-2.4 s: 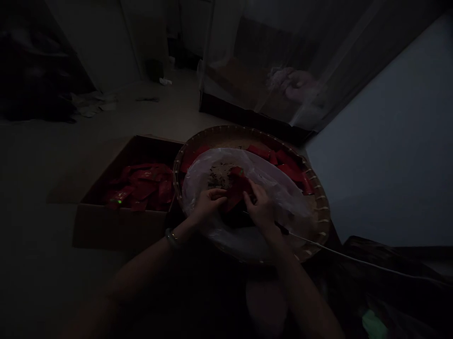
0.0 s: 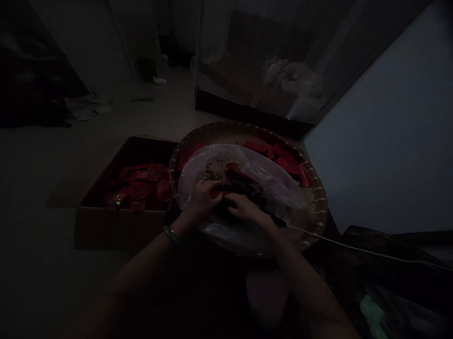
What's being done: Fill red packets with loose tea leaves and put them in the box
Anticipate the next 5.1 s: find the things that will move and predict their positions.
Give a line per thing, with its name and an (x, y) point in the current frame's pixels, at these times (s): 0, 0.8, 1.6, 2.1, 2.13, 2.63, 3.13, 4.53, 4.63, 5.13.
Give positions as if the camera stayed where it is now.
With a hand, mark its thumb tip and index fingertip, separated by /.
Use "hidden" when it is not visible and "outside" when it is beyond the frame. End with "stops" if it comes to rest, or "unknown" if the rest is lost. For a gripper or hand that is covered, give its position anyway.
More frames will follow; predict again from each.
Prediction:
red foil tea packet: (222, 191) (225, 193) (225, 195) (222, 191) (220, 191) (214, 186) (213, 186) (221, 191) stops
left hand: (220, 193)/(222, 183) (221, 201)/(225, 187) (225, 203)/(228, 188) (222, 197)/(223, 186) (221, 196)/(222, 185) (218, 190)/(216, 178) (217, 190)/(215, 177) (223, 198)/(225, 182) (224, 199)/(226, 183) (225, 202)/(228, 186)
right hand: (230, 207)/(221, 200) (230, 192)/(234, 186) (228, 192)/(223, 194) (239, 192)/(233, 187) (237, 197)/(230, 190) (220, 218)/(212, 209) (223, 210)/(217, 195) (240, 202)/(238, 195) (241, 200)/(240, 193) (238, 195)/(232, 189)

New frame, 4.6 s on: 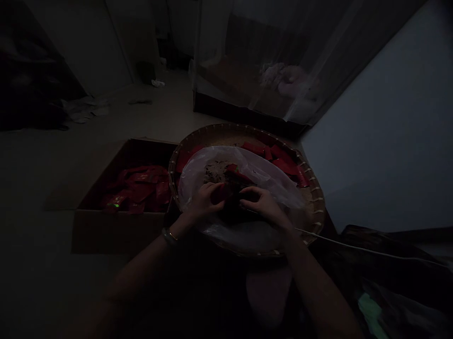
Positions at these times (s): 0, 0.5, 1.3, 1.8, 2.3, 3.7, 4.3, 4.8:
left hand: (223, 200)/(225, 184) (224, 203)/(228, 187) (221, 196)/(221, 181) (222, 199)/(221, 182) (222, 201)/(224, 184) (227, 208)/(233, 191) stops
right hand: (240, 201)/(239, 194) (237, 196)/(231, 190) (242, 187)/(235, 181) (232, 195)/(230, 189) (237, 217)/(230, 212) (247, 200)/(246, 194) (245, 195)/(241, 192) (233, 202)/(231, 198)

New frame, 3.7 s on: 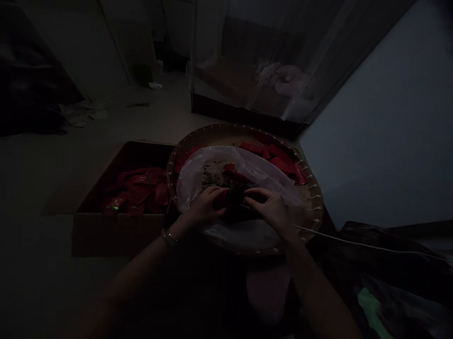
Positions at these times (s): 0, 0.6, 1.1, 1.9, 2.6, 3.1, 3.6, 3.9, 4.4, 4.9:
red foil tea packet: (222, 198) (221, 198) (223, 199) (227, 199) (232, 203) (232, 198) (234, 205) (232, 205) (229, 195) (230, 197)
black corded heat sealer: (273, 217) (273, 217) (273, 217) (273, 217) (273, 217) (273, 217) (273, 217) (273, 217) (256, 205) (259, 202)
left hand: (226, 207)/(230, 190) (225, 206)/(230, 190) (226, 208)/(228, 189) (223, 213)/(223, 209) (230, 199)/(230, 202) (236, 210)/(235, 203) (233, 222)/(231, 215) (237, 217)/(232, 213) (236, 208)/(234, 200) (235, 212)/(234, 208)
right hand: (245, 198)/(243, 193) (242, 194)/(238, 191) (231, 201)/(229, 198) (237, 195)/(238, 197) (235, 197)/(235, 197) (239, 193)/(239, 196) (237, 189)/(236, 194) (233, 190)/(233, 195) (247, 210)/(246, 200) (254, 206)/(251, 197)

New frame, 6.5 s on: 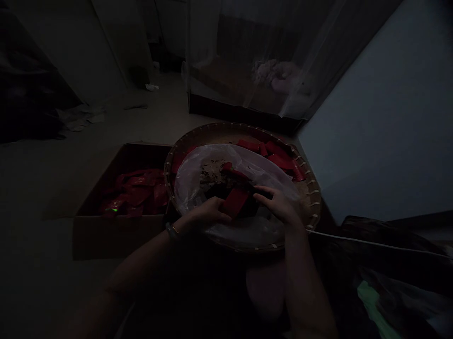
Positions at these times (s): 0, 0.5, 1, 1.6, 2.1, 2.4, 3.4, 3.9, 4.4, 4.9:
red foil tea packet: (234, 202) (235, 207) (235, 210) (228, 194) (236, 207) (227, 186) (131, 201) stops
black corded heat sealer: (253, 191) (254, 198) (254, 199) (256, 205) (250, 206) stops
left hand: (231, 222)/(232, 217) (233, 225)/(235, 219) (232, 226)/(232, 220) (230, 212)/(230, 208) (231, 226)/(233, 222) (226, 201)/(227, 198) (220, 190)/(222, 184) (220, 191)/(223, 186) (211, 180)/(212, 178) (213, 187)/(213, 184)
right hand: (252, 196)/(250, 188) (245, 199)/(244, 192) (244, 199)/(242, 192) (250, 207)/(249, 197) (239, 191)/(238, 196) (252, 183)/(241, 189) unknown

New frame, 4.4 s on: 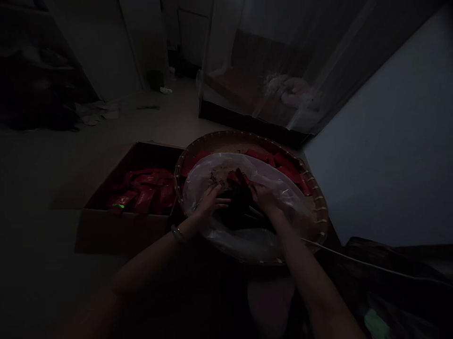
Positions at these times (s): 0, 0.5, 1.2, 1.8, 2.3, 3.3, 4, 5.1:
left hand: (222, 186)/(221, 184) (223, 193)/(223, 190) (222, 188)/(221, 190) (219, 184)/(222, 187) (227, 191)/(228, 189) (230, 195)/(232, 192) (233, 199)/(234, 196) (231, 192)/(233, 191)

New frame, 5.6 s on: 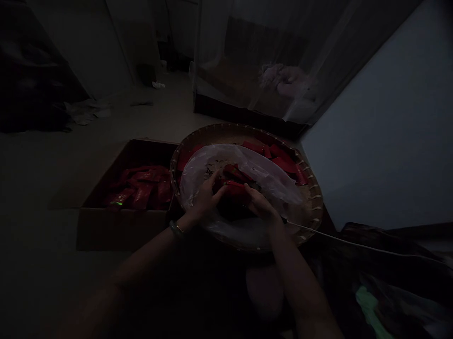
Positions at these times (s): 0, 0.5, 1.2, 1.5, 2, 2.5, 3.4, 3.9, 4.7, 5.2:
red foil tea packet: (236, 190) (236, 193) (229, 189) stops
black corded heat sealer: (280, 218) (266, 208) (255, 201) (260, 197) (263, 203) stops
left hand: (227, 187)/(225, 172) (227, 199)/(233, 186) (225, 199)/(226, 185) stops
right hand: (244, 182)/(229, 186) (247, 184)/(231, 194) (256, 213)/(252, 197) (259, 205)/(260, 194) (252, 211)/(245, 200) (241, 203)/(227, 195) unknown

